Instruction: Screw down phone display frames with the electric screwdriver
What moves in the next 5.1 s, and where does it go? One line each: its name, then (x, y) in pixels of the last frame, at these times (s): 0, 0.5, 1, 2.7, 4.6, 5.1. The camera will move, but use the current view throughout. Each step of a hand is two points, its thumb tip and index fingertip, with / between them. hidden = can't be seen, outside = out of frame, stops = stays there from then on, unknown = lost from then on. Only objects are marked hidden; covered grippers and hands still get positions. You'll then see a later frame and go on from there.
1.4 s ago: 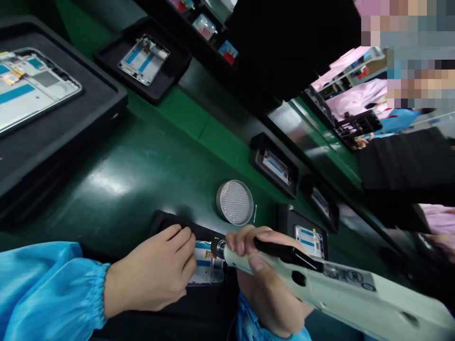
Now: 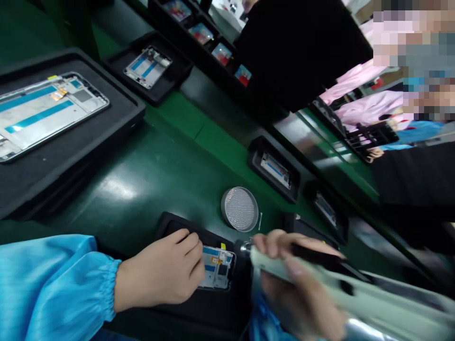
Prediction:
white electric screwdriver: (355, 298) outside outside outside (378, 225) (397, 231)
phone display frame with blue strips: (206, 267) (202, 291) (196, 292) (190, 292) (172, 81) (172, 81)
phone display frame with blue strips: (275, 170) (275, 170) (275, 170) (275, 170) (275, 140) hidden
black foam tray: (274, 170) (274, 170) (274, 170) (274, 170) (264, 140) hidden
left hand: (198, 280)/(199, 259) (203, 310)/(222, 309) (206, 324)/(226, 317) (195, 327)/(241, 319) (234, 137)/(228, 133) unknown
right hand: (287, 256)/(302, 243) (383, 262)/(409, 258) (394, 269)/(425, 266) (401, 272)/(422, 264) (372, 218)/(355, 209) (389, 220)/(376, 211)

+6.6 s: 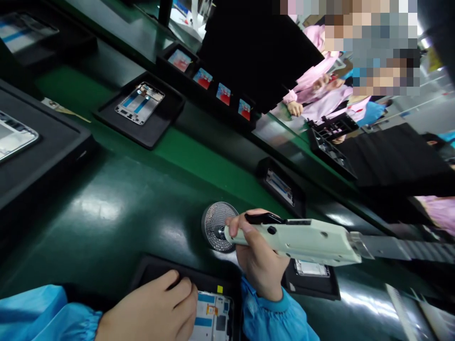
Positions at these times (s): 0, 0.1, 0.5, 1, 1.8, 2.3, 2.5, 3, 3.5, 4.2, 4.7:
white electric screwdriver: (295, 240) (295, 240) (377, 298) outside outside outside outside outside outside outside outside
phone display frame with blue strips: (201, 317) (200, 319) (199, 333) (191, 328) (188, 329) (188, 330) outside hidden hidden hidden hidden
left hand: (190, 328)/(192, 308) (190, 328)/(192, 309) outside/(196, 301) outside/(191, 305) outside/(189, 311) outside/(188, 309) outside/(195, 308) outside outside outside outside
right hand: (244, 220)/(251, 214) (242, 220)/(250, 215) (279, 247)/(290, 236) (251, 319)/(260, 304) (244, 315)/(248, 304) (236, 321)/(242, 313) (282, 316)/(294, 304) (434, 340)/outside outside (420, 334)/outside (416, 329)/outside

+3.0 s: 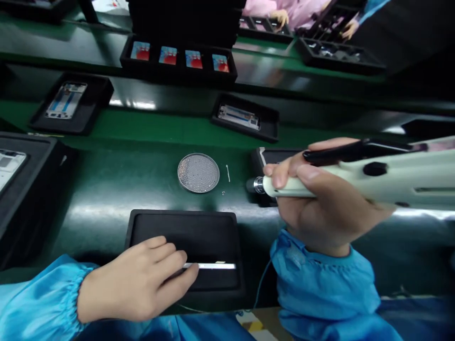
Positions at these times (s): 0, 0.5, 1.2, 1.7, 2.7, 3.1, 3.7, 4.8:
white electric screwdriver: (370, 178) (395, 175) (411, 167) (424, 164) (413, 164) (404, 162) (405, 163) (412, 163)
phone display frame with blue strips: (201, 266) (203, 269) (203, 272) (202, 274) (204, 276) (203, 277) stops
left hand: (179, 273)/(196, 267) (176, 276)/(195, 271) (180, 279)/(204, 271) (182, 281)/(211, 273) (185, 284)/(206, 277) (187, 286)/(212, 277) (184, 286)/(201, 281) (178, 289)/(213, 279)
right hand: (300, 164)/(316, 152) (302, 168)/(321, 151) (297, 166)/(315, 152) (294, 164)/(314, 150) (292, 165)/(311, 151) (289, 164)/(307, 151) (291, 166)/(315, 158) (284, 163)/(304, 151)

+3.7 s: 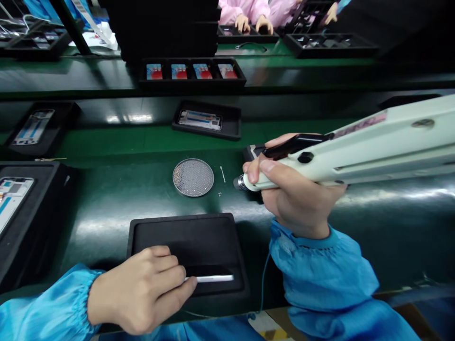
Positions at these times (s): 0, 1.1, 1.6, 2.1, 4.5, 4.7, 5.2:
white electric screwdriver: (348, 152) (356, 150) (368, 139) (378, 131) (320, 122) (328, 117) (313, 114)
phone display frame with blue strips: (199, 279) (199, 278) (184, 242) (127, 155) hidden hidden (78, 126)
black foam tray: (186, 260) (186, 260) (186, 259) (132, 161) hidden hidden (83, 130)
phone display frame with blue strips: (200, 119) (200, 119) (200, 119) (200, 119) (191, 87) (189, 80) hidden
black foam tray: (206, 120) (206, 120) (206, 120) (206, 120) (182, 101) (176, 98) (138, 214)
left hand: (181, 288)/(198, 282) (179, 293)/(212, 281) (164, 220)/(169, 219) (110, 160)/(107, 153) (177, 115)/(175, 108) (167, 106)/(170, 106) (116, 236)/(131, 228)
right hand: (261, 163)/(279, 155) (256, 161)/(270, 149) unknown

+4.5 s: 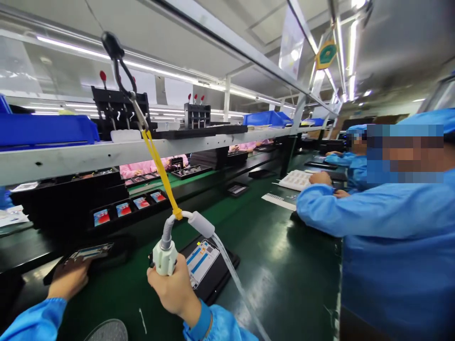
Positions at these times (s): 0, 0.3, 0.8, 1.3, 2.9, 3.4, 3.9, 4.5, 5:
white electric screwdriver: (164, 258) (166, 254) (164, 249) (162, 261) (92, 301) (80, 322) outside outside outside
phone display frame with blue strips: (91, 253) (86, 251) outside outside hidden outside outside outside outside
black foam tray: (91, 259) (84, 259) outside outside outside stops
left hand: (94, 266)/(91, 259) (80, 264)/(86, 261) unknown
right hand: (147, 270)/(156, 268) (151, 266)/(157, 265) (149, 266)/(156, 258) (144, 275)/(152, 269) (71, 322)/(82, 308) (73, 334)/(75, 318) outside outside outside

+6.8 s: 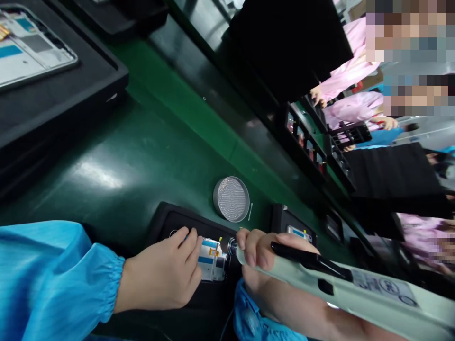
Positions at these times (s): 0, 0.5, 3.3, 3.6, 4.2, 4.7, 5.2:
white electric screwdriver: (345, 289) (317, 281) hidden (393, 234) (309, 191) (329, 202) (345, 286)
left hand: (197, 277)/(194, 259) (200, 274)/(195, 261) (209, 227)/(205, 225) (195, 236)/(196, 228) (195, 241)/(197, 236) (197, 243)/(197, 241) (195, 244)/(186, 245)
right hand: (400, 330)/(280, 240) (300, 273)/(253, 245) unknown

